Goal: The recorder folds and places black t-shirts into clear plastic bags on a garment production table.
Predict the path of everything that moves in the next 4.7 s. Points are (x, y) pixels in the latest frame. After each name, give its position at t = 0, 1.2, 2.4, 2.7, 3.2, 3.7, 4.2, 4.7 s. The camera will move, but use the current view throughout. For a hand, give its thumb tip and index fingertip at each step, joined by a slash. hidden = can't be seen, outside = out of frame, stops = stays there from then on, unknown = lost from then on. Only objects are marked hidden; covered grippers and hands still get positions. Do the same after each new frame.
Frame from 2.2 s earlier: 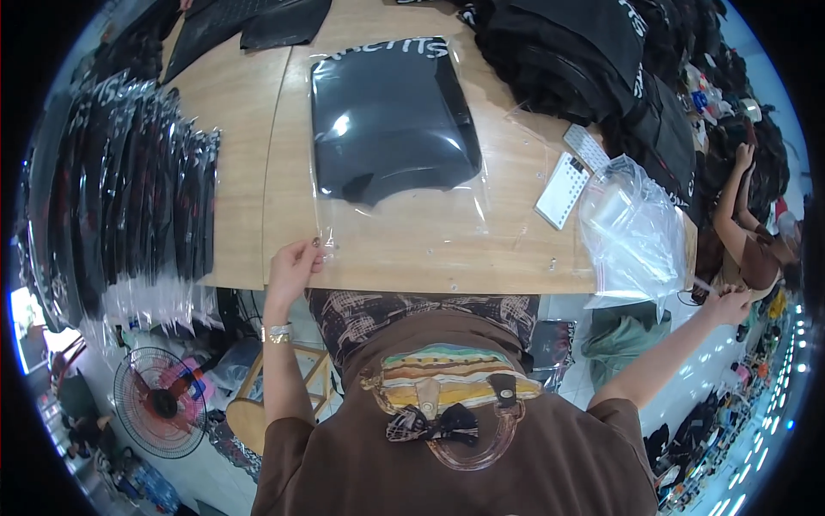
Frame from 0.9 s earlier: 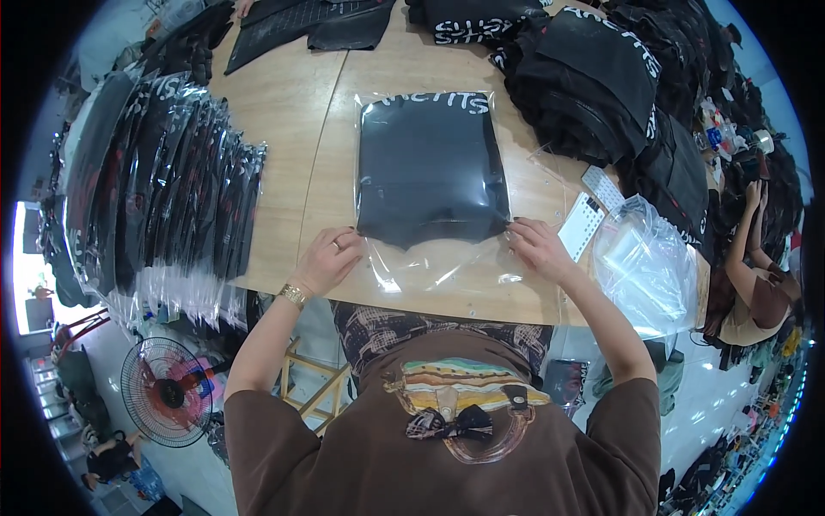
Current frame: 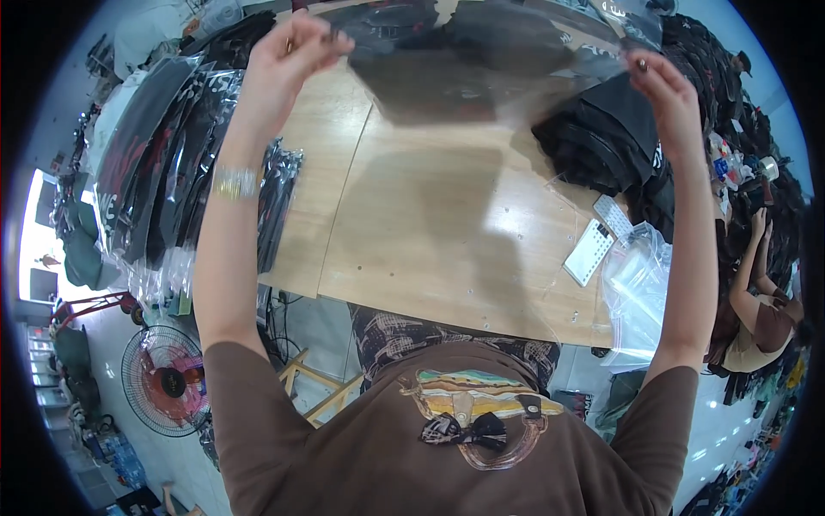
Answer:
black t-shirt in clear plastic bag: (470, 58) (458, 167) (481, 205) (487, 207) (489, 206) (487, 214) (484, 215) (465, 201)
left hand: (324, 39)/(331, 34) (462, 236)/(462, 230) (402, 164)/(398, 160) (395, 164)/(401, 165) (401, 175)/(397, 162) (396, 175)/(392, 161) (405, 172)/(395, 164) (396, 147)/(374, 136)
right hand: (641, 71)/(629, 58) (461, 252)/(455, 231) (426, 210)/(428, 180) (430, 206)/(433, 177) (440, 199)/(431, 171) (434, 182)/(443, 170) (419, 202)/(417, 176) (454, 268)/(451, 236)

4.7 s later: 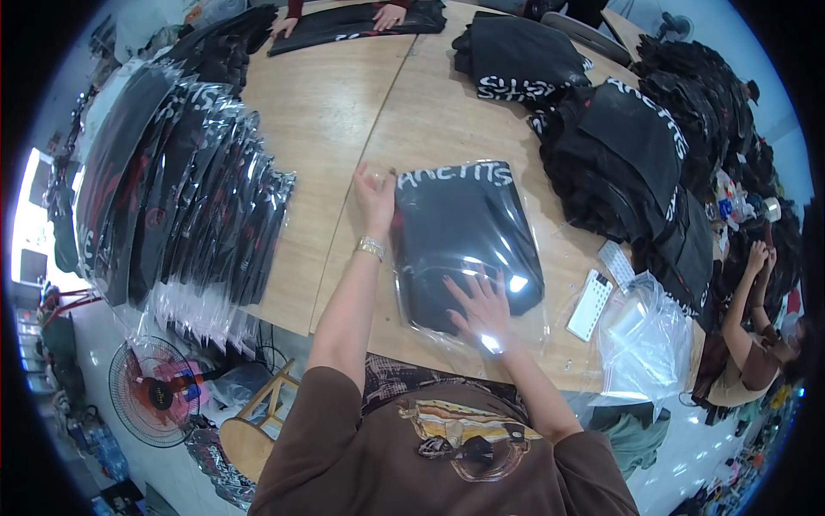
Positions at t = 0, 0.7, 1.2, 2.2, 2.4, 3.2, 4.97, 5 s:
black t-shirt in clear plastic bag: (465, 243) (466, 243) (453, 242) (450, 248) (453, 250) (449, 245) (437, 242) (438, 242)
left hand: (394, 178)/(371, 163) (459, 308)/(448, 287) (466, 318)/(470, 313) (371, 200)/(367, 205) (374, 200)/(370, 206) (373, 176)/(358, 170) (355, 332)/(365, 327) (353, 334)/(364, 329)
right hand: (450, 313)/(448, 280) (419, 264)/(422, 234) (396, 265)/(389, 239) (403, 294)/(398, 256) (410, 289)/(398, 265) (404, 302)/(408, 264) (530, 316)/(523, 312) (530, 317)/(522, 313)

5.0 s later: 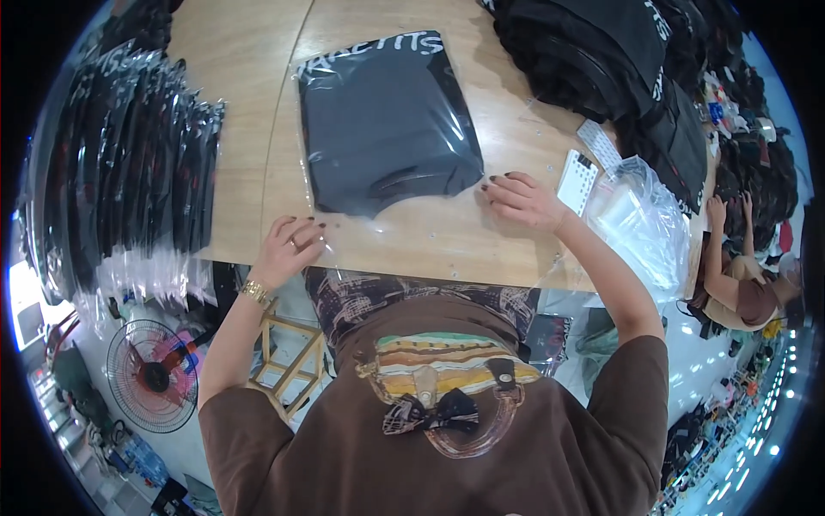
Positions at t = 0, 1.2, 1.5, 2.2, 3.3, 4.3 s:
black t-shirt in clear plastic bag: (387, 129) (400, 125) (405, 122) (417, 119) (609, 398) hidden
left hand: (311, 251)/(320, 243) (316, 214)/(316, 225) (327, 206)/(312, 185) (265, 171)/(259, 164) (275, 152)/(266, 140) (302, 169)/(288, 154)
right hand: (508, 208)/(499, 203) (498, 175)/(504, 177) (505, 153)/(517, 142) (475, 117)/(481, 129) (581, 395)/(592, 394) (669, 146)/(671, 155)

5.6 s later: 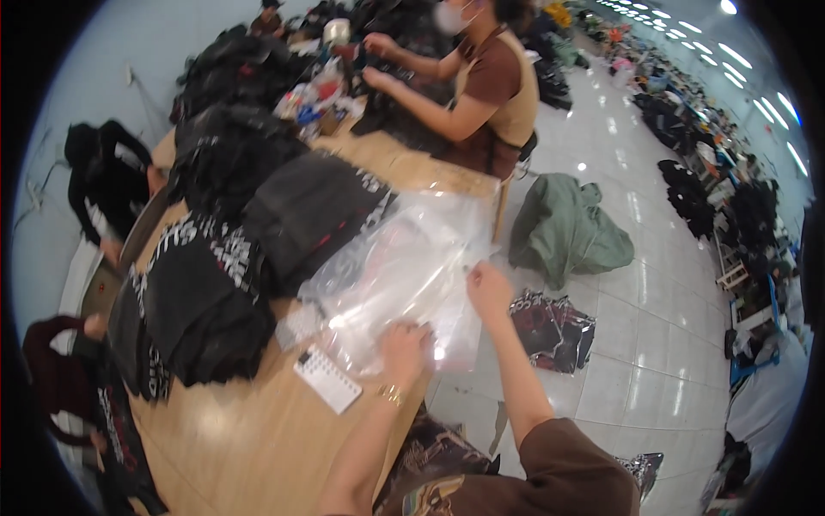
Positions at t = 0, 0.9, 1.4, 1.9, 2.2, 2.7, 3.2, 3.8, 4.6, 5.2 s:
folded black t-shirt with white lettering: (196, 277) (196, 277) (196, 277) (196, 277) (196, 277) (187, 276) (190, 272) (140, 346) (281, 453) (264, 456)
clear plastic bag: (412, 284) (412, 286) (409, 283) (367, 254) (251, 341) outside (262, 425) (237, 442) (245, 429) (245, 429)
left hand: (428, 336)/(427, 330) (412, 294)/(411, 292) (412, 270)/(412, 273) (277, 234)/(283, 235) (147, 454)/(144, 441) outside (359, 434)/(342, 421) (269, 479)/(276, 443) (282, 497)/(270, 502) (286, 492)/(281, 489)
right hand: (469, 272)/(474, 273) (456, 259)/(452, 262) (471, 241)/(465, 251) (483, 225)/(478, 235) (489, 231)/(509, 224) (238, 255)/(246, 238) (225, 259)/(241, 253) (89, 308)/(94, 303) (301, 407)/(301, 396) (293, 456)/(290, 450)

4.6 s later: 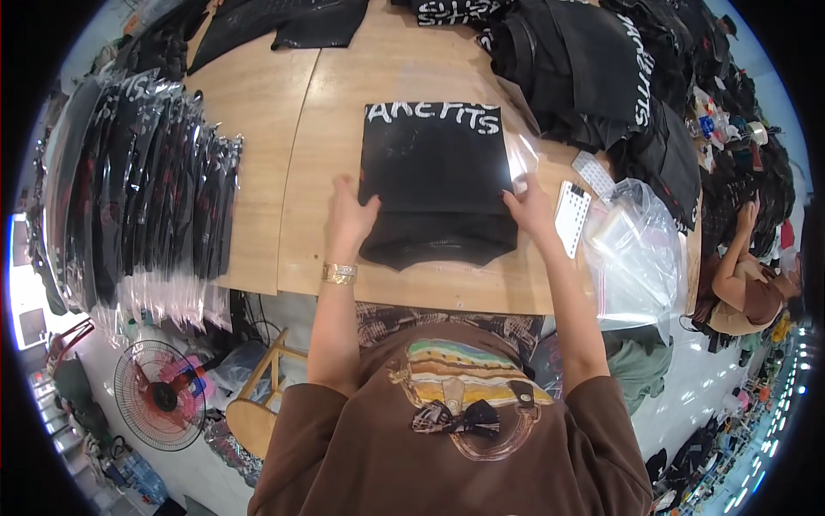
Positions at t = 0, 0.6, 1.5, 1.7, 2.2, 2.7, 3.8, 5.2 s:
folded black t-shirt with white lettering: (436, 181) (434, 165) (420, 143) (422, 144) (425, 190) (411, 194) (400, 213) (400, 213)
clear plastic bag: (518, 157) (518, 157) (518, 157) (518, 157) (519, 153) (494, 148) (505, 46) (385, 142)
left hand: (375, 197)/(353, 184) (399, 204)/(397, 195) (402, 170)/(396, 161) (396, 171)/(390, 159) (371, 168)/(359, 148) (361, 169)/(331, 141) (501, 186)/(494, 173) (416, 193)/(411, 175)
right hand: (507, 192)/(517, 189) (463, 202)/(464, 195) (433, 147)/(429, 131) (435, 149)/(431, 133) (514, 176)/(520, 169) (509, 186)/(524, 187) (508, 9)/outside (459, 177)/(466, 192)

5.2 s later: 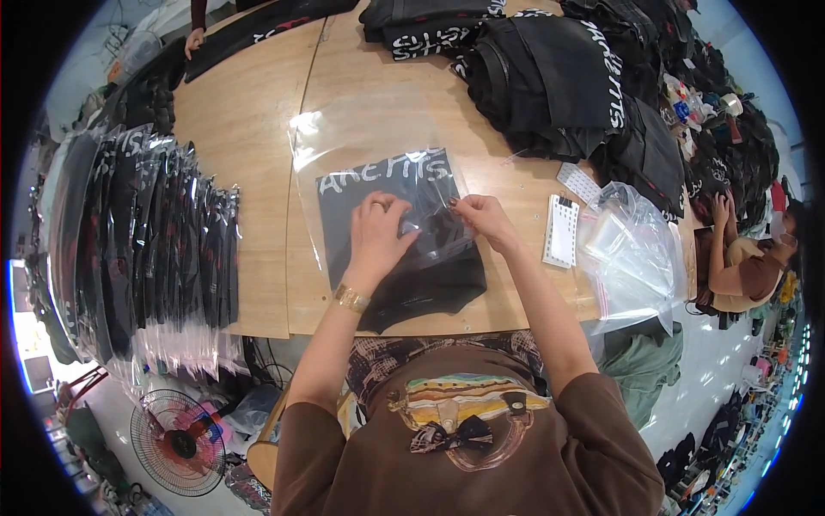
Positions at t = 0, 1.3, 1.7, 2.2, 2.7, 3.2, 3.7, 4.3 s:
clear plastic bag: (376, 181) (377, 192) (382, 131) (391, 135) (381, 124) (392, 118) (393, 114) (397, 124)
left hand: (411, 225)/(404, 207) (326, 218)/(316, 208) (341, 144)/(327, 126) (338, 160)/(314, 139) (339, 167)/(317, 136) (336, 170)/(316, 141) (330, 170)/(330, 174) (337, 184)/(335, 192)
right hand: (450, 203)/(458, 217) (462, 188)/(469, 193) (461, 144)/(463, 138) (464, 188)/(465, 187) (345, 191)/(346, 184) (365, 181)/(362, 176) (362, 174)/(364, 169) (462, 178)/(472, 167)

